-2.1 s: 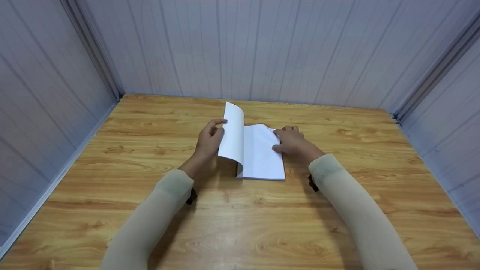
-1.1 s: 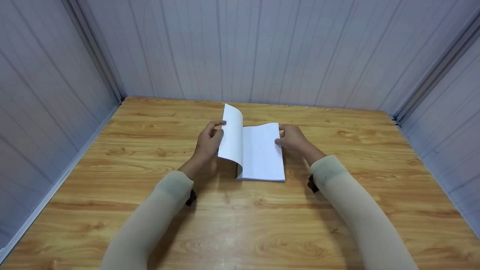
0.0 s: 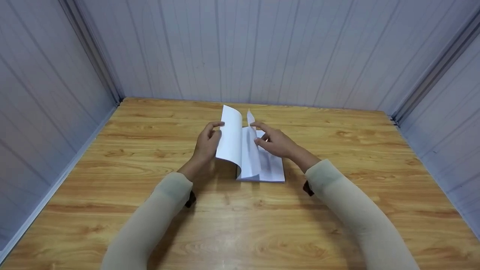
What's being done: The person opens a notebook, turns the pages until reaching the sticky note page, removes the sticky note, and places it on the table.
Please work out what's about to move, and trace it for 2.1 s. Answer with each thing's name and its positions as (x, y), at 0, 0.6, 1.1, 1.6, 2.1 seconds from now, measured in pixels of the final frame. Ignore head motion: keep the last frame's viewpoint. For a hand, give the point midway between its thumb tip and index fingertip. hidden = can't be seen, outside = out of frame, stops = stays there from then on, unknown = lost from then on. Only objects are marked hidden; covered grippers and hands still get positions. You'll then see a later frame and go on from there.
right hand: (249, 131) (237, 138) (241, 138) (264, 135) (271, 138)

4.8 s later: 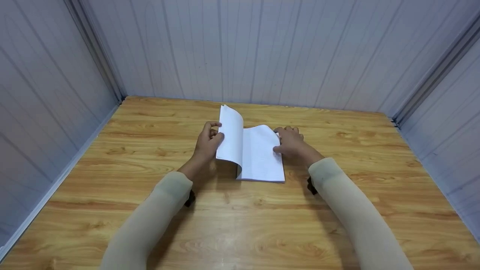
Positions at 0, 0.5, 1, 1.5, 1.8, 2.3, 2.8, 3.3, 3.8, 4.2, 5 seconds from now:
right hand: (271, 139) (274, 132) (264, 127) (250, 135) (244, 136) (238, 139) (234, 142) (241, 141) (264, 141) (271, 140) (271, 140)

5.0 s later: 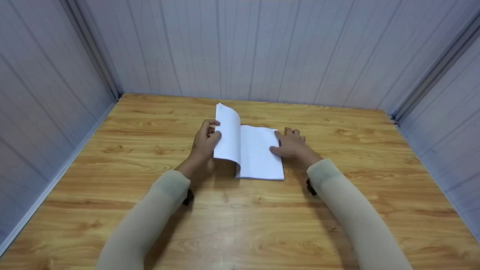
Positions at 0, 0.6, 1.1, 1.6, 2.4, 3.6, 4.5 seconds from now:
right hand: (270, 137) (269, 137) (269, 134) (270, 132) (248, 129) (258, 145) (267, 139)

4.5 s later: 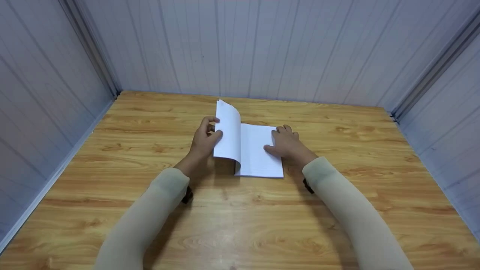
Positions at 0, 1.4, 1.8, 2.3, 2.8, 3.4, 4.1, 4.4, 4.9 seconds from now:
right hand: (266, 137) (265, 138) (265, 138) (267, 136) (267, 136) (264, 136) (270, 127) (273, 124) (266, 125)

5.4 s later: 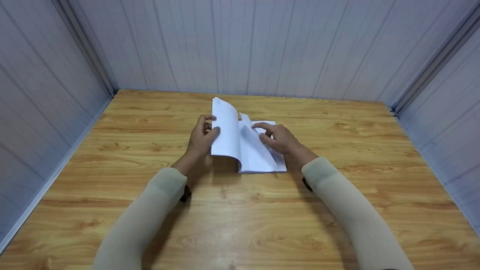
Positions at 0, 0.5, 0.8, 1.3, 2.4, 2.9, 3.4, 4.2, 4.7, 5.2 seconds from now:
right hand: (253, 130) (250, 131) (249, 130) (240, 132) (246, 132) (266, 131) (268, 131) (264, 132) stops

